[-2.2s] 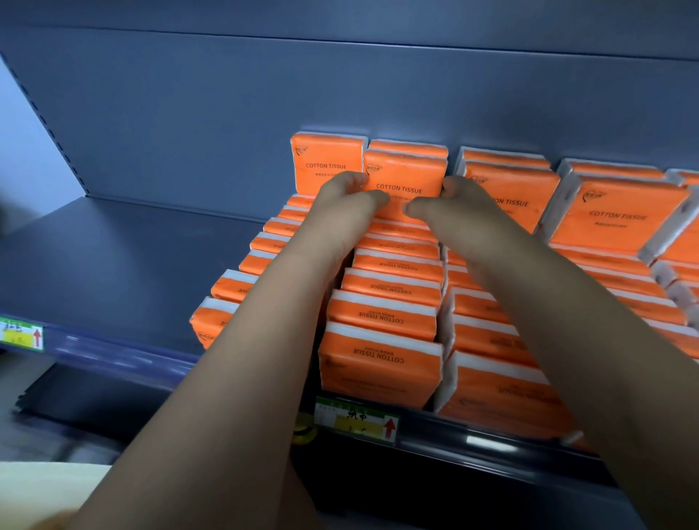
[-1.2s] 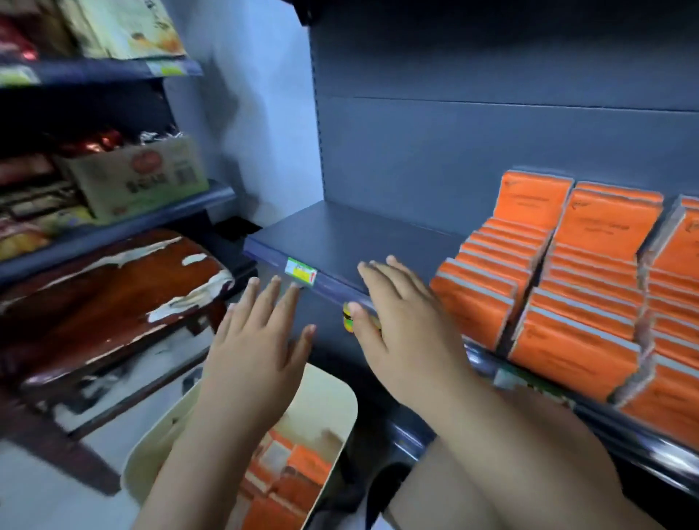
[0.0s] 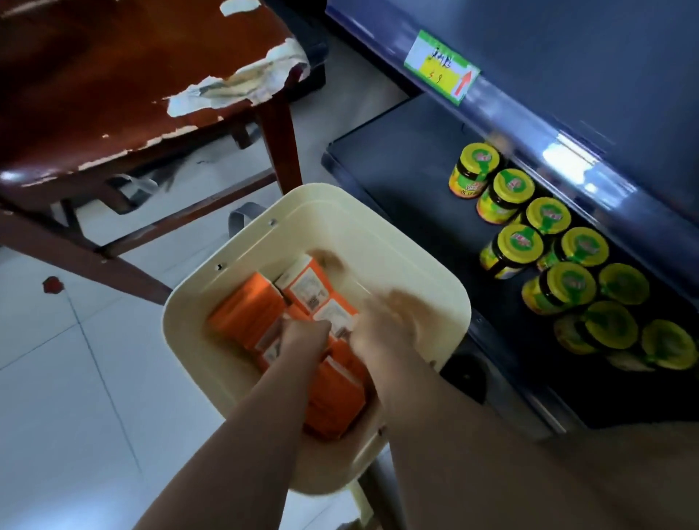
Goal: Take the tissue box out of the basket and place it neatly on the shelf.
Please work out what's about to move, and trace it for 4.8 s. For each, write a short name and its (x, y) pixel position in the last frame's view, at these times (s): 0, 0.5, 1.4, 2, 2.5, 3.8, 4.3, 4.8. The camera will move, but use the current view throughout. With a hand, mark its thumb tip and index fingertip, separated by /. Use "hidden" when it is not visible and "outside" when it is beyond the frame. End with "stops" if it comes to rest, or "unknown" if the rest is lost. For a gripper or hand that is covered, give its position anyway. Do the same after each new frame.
orange cotton tissue pack: (352, 352) (364, 304) hidden hidden hidden hidden outside outside
orange cotton tissue pack: (293, 319) (304, 315) outside hidden outside outside outside outside
left hand: (330, 328)/(319, 332) (309, 321)/(304, 323) outside unknown
right hand: (345, 326)/(356, 315) (376, 282)/(377, 267) unknown

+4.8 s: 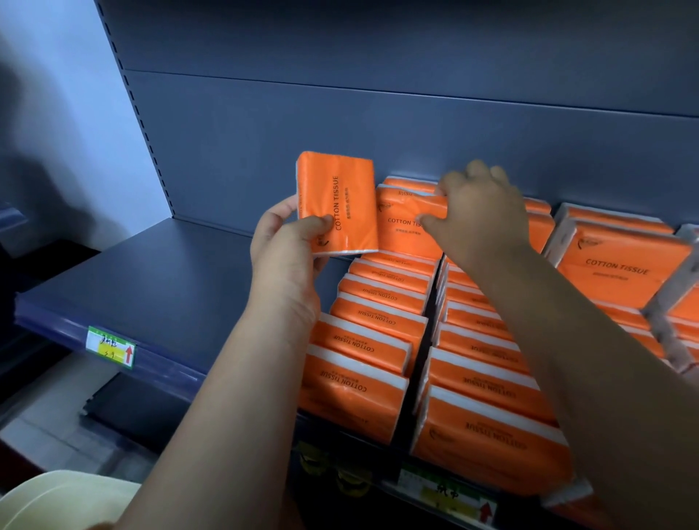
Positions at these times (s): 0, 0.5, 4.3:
orange cotton tissue pack: (410, 222) (412, 238) (412, 238)
orange cotton tissue pack: (337, 203) (373, 220) hidden
left hand: (326, 224)/(311, 197) (345, 220)/(323, 182) outside
right hand: (422, 214)/(448, 191) (399, 217)/(405, 183) outside

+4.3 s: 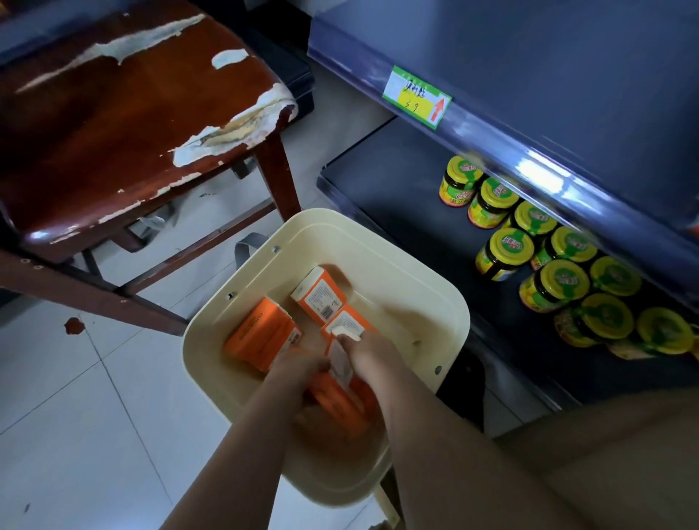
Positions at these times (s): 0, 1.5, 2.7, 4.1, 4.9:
orange cotton tissue pack: (333, 399) (342, 274) hidden hidden hidden
orange cotton tissue pack: (343, 366) (406, 248) hidden hidden hidden
left hand: (335, 367)/(320, 365) (330, 271)/(318, 252) outside unknown
right hand: (342, 330)/(353, 340) (403, 208)/(389, 216) unknown

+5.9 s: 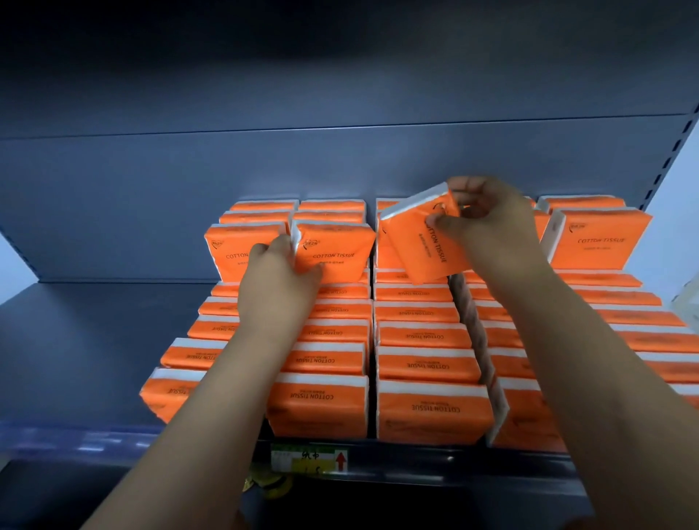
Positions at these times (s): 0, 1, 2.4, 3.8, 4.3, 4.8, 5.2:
orange cotton tissue pack: (426, 234) (406, 252) stops
left hand: (317, 262)/(302, 250) (300, 260)/(283, 248) outside unknown
right hand: (433, 216)/(450, 183) (407, 249)/(394, 222) outside unknown

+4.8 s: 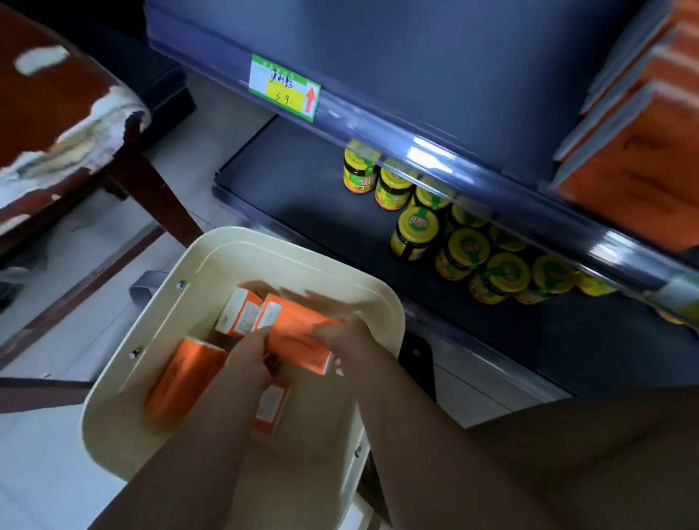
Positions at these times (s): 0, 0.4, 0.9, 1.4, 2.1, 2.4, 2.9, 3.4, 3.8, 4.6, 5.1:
orange cotton tissue pack: (265, 317) (257, 293) (245, 305) (220, 242) outside hidden hidden outside outside outside outside
orange cotton tissue pack: (299, 333) (304, 304) (324, 291) (325, 258) outside outside outside outside outside outside outside
left hand: (278, 331)/(279, 334) (271, 315)/(270, 303) (227, 292)/(222, 292) (222, 285)/(167, 217) unknown
right hand: (298, 330)/(320, 326) (316, 301)/(317, 298) (322, 274)/(337, 284) (328, 295)/(337, 215) outside unknown

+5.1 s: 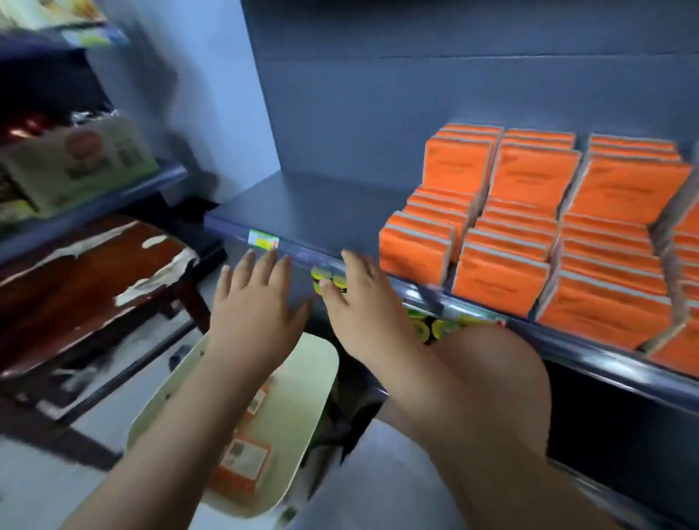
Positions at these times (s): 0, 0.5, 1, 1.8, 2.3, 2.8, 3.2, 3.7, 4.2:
orange cotton tissue pack: (144, 412) (144, 412) (173, 377) (177, 376) (155, 340) (158, 292) (453, 209) outside outside
orange cotton tissue pack: (242, 462) (242, 462) (226, 458) (226, 454) (229, 357) (289, 252) (501, 186) outside outside
left hand: (308, 297)/(281, 265) (229, 388)/(212, 381) (211, 419)/(184, 412) (194, 418)/(184, 407) (196, 375)/(182, 356) (229, 279)/(221, 277) (396, 235)/(388, 199) (655, 199)/(649, 191) outside
right hand: (325, 282)/(343, 259) (261, 376)/(277, 369) (239, 455)/(250, 457) (227, 439)/(242, 430) (249, 357)/(238, 355) (295, 248)/(314, 250) (530, 179)/(533, 176) outside outside

